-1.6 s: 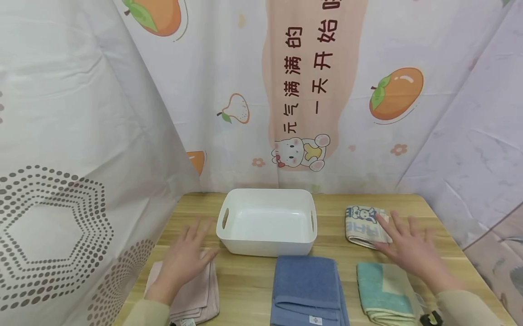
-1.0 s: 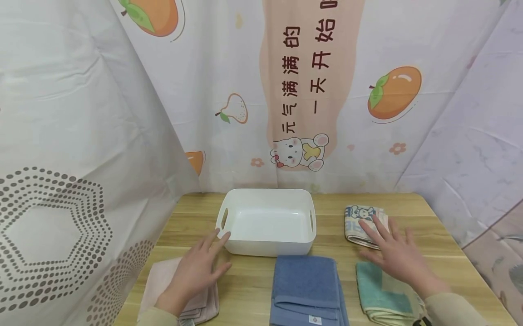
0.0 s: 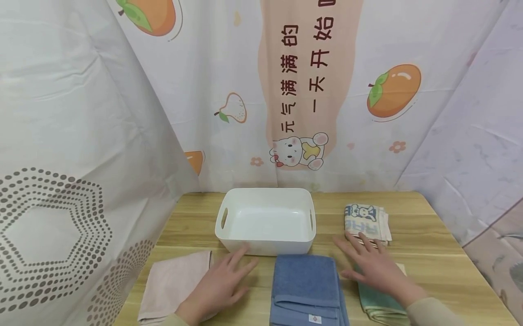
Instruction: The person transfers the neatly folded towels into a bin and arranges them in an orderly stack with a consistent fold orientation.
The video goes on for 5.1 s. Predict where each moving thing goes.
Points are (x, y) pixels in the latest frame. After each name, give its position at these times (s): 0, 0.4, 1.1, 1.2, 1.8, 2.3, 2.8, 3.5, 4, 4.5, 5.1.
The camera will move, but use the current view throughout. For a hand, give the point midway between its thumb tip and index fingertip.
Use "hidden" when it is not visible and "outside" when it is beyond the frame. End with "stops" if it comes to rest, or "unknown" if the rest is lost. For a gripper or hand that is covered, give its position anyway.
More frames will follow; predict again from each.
left hand: (251, 277) (262, 283) (278, 288) (279, 289) (279, 292) (277, 288) (279, 287) (280, 284) (277, 278) (276, 276) (276, 282)
right hand: (337, 260) (331, 267) (322, 275) (322, 275) (322, 274) (322, 274) (323, 275) (327, 279) stops

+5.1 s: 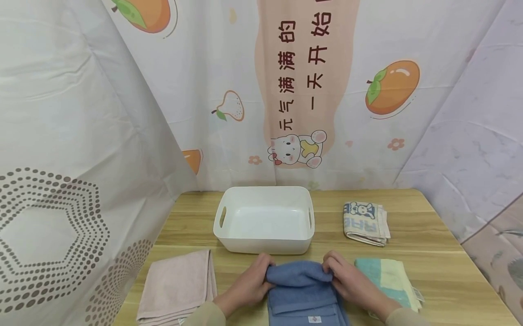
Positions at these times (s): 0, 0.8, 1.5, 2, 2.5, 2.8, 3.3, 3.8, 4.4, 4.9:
folded blue towel: (304, 293) (304, 292) (304, 291) (304, 289) (304, 285) (304, 282) (305, 273) (306, 267) (307, 261) (303, 257)
left hand: (274, 280) (278, 275) (276, 270) (277, 266) (277, 260) (275, 256) (271, 250) (272, 248) (279, 252) (276, 246)
right hand: (329, 278) (327, 273) (321, 277) (324, 274) (325, 266) (326, 262) (329, 253) (328, 249) (332, 246) (332, 239)

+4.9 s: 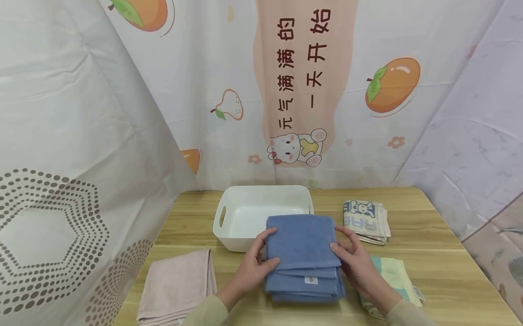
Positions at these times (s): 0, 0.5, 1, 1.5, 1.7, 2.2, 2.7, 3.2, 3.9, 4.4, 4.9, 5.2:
folded blue towel: (303, 256) (299, 249) (295, 240) (286, 224) (281, 219) (276, 205) (274, 198) (278, 206) (288, 213) (296, 218) (294, 220) (290, 221)
white plastic bin: (263, 219) (263, 219) (263, 219) (263, 219) (263, 219) (263, 219) (263, 219) (263, 219) (273, 225) (282, 230) stops
left hand: (276, 246) (273, 238) (270, 226) (263, 208) (259, 202) (253, 191) (253, 186) (258, 196) (269, 207) (278, 215) (276, 218) (271, 220)
right hand: (333, 238) (325, 238) (319, 227) (309, 211) (303, 205) (295, 193) (293, 186) (296, 196) (305, 202) (313, 206) (309, 210) (306, 214)

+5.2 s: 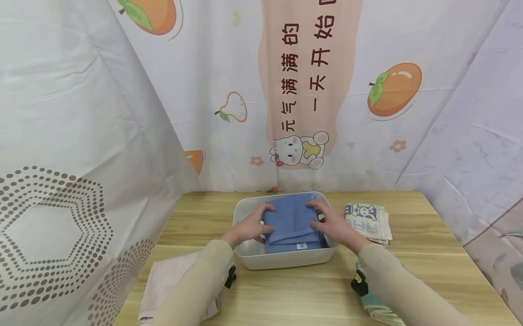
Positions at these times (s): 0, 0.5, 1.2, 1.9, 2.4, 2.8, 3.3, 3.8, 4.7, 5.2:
left hand: (274, 221) (269, 224) (268, 226) (268, 229) (269, 229) (268, 230) (264, 229) (259, 224) (246, 218) (237, 219)
right hand: (308, 216) (303, 220) (303, 223) (301, 226) (301, 228) (302, 228) (306, 228) (312, 223) (324, 212) (332, 211)

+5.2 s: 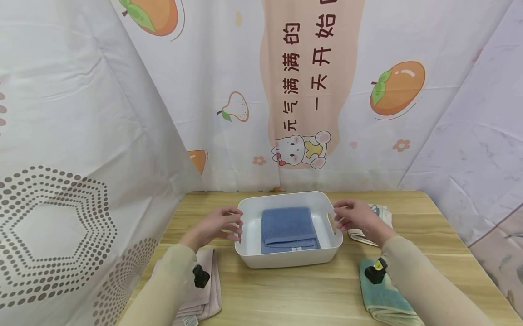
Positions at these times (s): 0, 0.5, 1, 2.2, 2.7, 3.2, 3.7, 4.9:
left hand: (239, 219) (229, 223) (221, 227) (199, 236) (188, 242) (179, 247) (170, 247) (166, 252)
right hand: (333, 211) (335, 212) (335, 217) stops

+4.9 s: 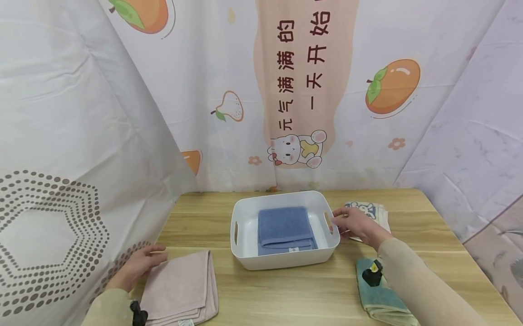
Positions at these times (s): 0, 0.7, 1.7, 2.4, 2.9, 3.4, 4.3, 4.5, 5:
folded pink towel: (179, 288) (179, 288) (187, 292) (187, 293) (188, 294) (193, 295) (199, 292) (203, 290) (212, 286)
left hand: (161, 255) (161, 262) (165, 273) (166, 277) (169, 274) (178, 272) (190, 264) (193, 262) (199, 257)

